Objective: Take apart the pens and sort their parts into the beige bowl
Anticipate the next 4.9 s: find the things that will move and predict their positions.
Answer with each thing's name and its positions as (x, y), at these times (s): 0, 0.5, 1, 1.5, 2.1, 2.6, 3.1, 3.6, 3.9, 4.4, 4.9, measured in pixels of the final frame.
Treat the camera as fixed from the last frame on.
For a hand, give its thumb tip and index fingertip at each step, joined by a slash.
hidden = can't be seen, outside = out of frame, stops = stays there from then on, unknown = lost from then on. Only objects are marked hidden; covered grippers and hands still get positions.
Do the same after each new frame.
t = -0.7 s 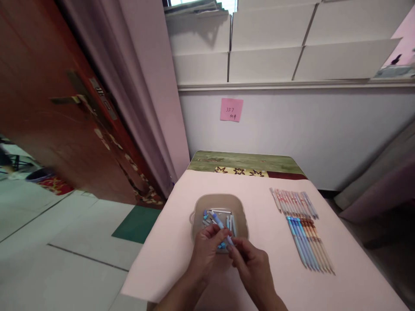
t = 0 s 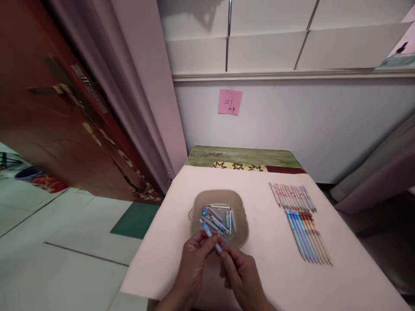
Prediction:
blue pen: (212, 238) (206, 238) (256, 233) (266, 236) (251, 230) (228, 235) (221, 242) (229, 246) (240, 250) (269, 262) (298, 232)
small blue pen cap: hidden hidden hidden hidden hidden (217, 211) (215, 214) (220, 217) (226, 221) (242, 226) hidden
left hand: (217, 235)/(216, 232) (217, 234)/(216, 231) (212, 208)/(212, 212) (211, 208)/(211, 210) (209, 209)/(212, 211) (220, 215)/(219, 206) (215, 216)/(217, 209) (221, 220)/(221, 211) (226, 221)/(226, 214) (248, 235)/(242, 217) (254, 278)/(258, 277)
right hand: (221, 254)/(216, 260) (214, 256)/(213, 260) (252, 245)/(244, 238) (257, 249)/(248, 243) (246, 246)/(239, 244) (234, 254)/(229, 253) (230, 259)/(225, 257) (234, 261)/(230, 258) (241, 261)/(240, 264) (257, 269)/(255, 272) (300, 243)/(299, 245)

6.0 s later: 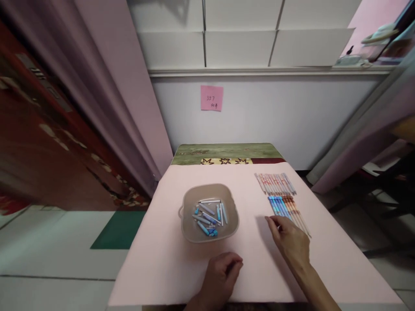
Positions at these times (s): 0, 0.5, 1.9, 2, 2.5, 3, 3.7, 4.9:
light blue pen upper barrel: (219, 212) (219, 212) (231, 192) (231, 191) (201, 202) (175, 205) (186, 205) (212, 208)
left hand: (241, 265)/(245, 267) (168, 220)/(168, 219) unknown
right hand: (270, 218)/(271, 219) (237, 210)/(236, 208) (232, 196)/(230, 193) (232, 196)/(230, 193) (208, 208)/(207, 208) (206, 223)/(205, 226) (208, 217)/(208, 216) (225, 201)/(221, 199)

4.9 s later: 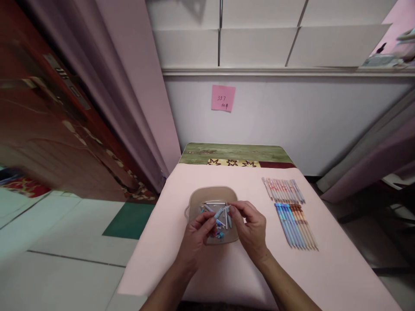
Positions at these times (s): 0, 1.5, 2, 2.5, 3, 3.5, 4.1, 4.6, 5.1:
light blue pen upper barrel: (219, 213) (176, 209) (176, 214) (181, 214) (201, 209) (210, 210) (208, 215) (193, 211) (186, 213)
left hand: (214, 220)/(215, 216) (173, 211)/(175, 207) (173, 214)/(176, 211) (179, 213)/(182, 210) (199, 208)/(200, 206) (206, 207)/(208, 206) (206, 214)/(209, 214) (191, 209)/(194, 209) (183, 210)/(187, 210)
right hand: (233, 209)/(229, 206) (218, 199)/(214, 196) (207, 209)/(205, 210) (216, 203)/(214, 203) (222, 203)/(223, 202) (216, 215)/(217, 213) (223, 208)/(225, 213) (232, 207)/(233, 211) (226, 209)/(225, 211)

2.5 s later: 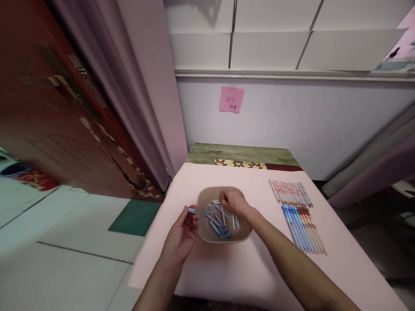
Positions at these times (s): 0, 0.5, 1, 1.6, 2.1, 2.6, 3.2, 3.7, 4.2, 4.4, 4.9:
light blue pen upper barrel: (192, 211) (211, 206) (219, 208) (217, 213) (203, 208) (196, 210) (196, 210) (214, 212) (214, 212) (216, 212) (217, 216)
left hand: (190, 210)/(193, 207) (209, 205)/(210, 204) (216, 205)/(218, 204) (216, 212)/(219, 212) (201, 206)/(204, 206) (193, 207)/(197, 207) (194, 208)/(199, 207) (210, 209)/(214, 210) (212, 208)/(215, 209) (213, 209)/(216, 209) (216, 212)/(218, 213)
right hand: (224, 202)/(222, 202) (232, 201)/(233, 201) (228, 212)/(228, 211) (235, 206)/(235, 211) (242, 206)/(243, 210) (234, 208)/(232, 210) (233, 213)/(232, 213) (226, 212)/(224, 212) (229, 209)/(230, 209) (225, 214)/(223, 212) (222, 220)/(227, 216)

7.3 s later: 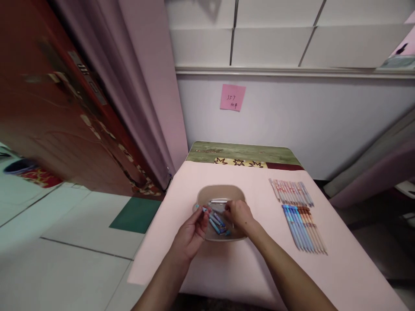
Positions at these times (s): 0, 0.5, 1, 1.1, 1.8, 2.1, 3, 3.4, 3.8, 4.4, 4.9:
light blue pen upper barrel: (205, 210) (205, 210) (200, 210) (202, 211) (199, 210) (199, 212) (210, 213) (220, 219) (221, 228) (215, 227) (214, 230)
white pen refill: hidden hidden hidden hidden (235, 199) (233, 200) (242, 207) (258, 225) (255, 239) (243, 257) (242, 262)
pale lavender pen lower barrel: hidden hidden hidden hidden hidden hidden (226, 200) (233, 214) (230, 231) (225, 232) (226, 236)
left hand: (201, 209)/(202, 206) (208, 215)/(210, 208) (202, 213)/(204, 208) (203, 213)/(205, 208) (200, 212)/(203, 207) (199, 214)/(202, 208) (211, 213)/(213, 211) (221, 219)/(224, 218) (224, 231)/(228, 227) (218, 228)/(220, 223) (217, 231)/(220, 225)

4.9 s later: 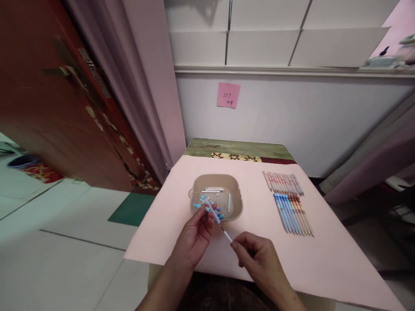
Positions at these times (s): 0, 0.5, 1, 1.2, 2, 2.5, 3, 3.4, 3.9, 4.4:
light blue pen upper barrel: (203, 207) (208, 211) (220, 220) (222, 222) (217, 216) (209, 214) (211, 216) (213, 216) (215, 217) (218, 217)
pale lavender pen lower barrel: (213, 213) (216, 214) (228, 227) (233, 235) (245, 243) (227, 222) (227, 222) (228, 225) stops
left hand: (206, 208)/(209, 203) (210, 211)/(213, 207) (222, 222)/(225, 219) (223, 222)/(227, 220) (218, 217)/(223, 217) (212, 216)/(212, 213) (218, 218)/(216, 215) (222, 219)/(219, 217) (223, 220)/(222, 218) (226, 223)/(226, 218)
right hand: (232, 243)/(235, 256) (233, 236)/(231, 228) (247, 224)/(242, 208) (243, 229)/(234, 215) (247, 236)/(242, 231) (242, 230)/(235, 221) (239, 229)/(232, 221) (238, 229)/(233, 226) stops

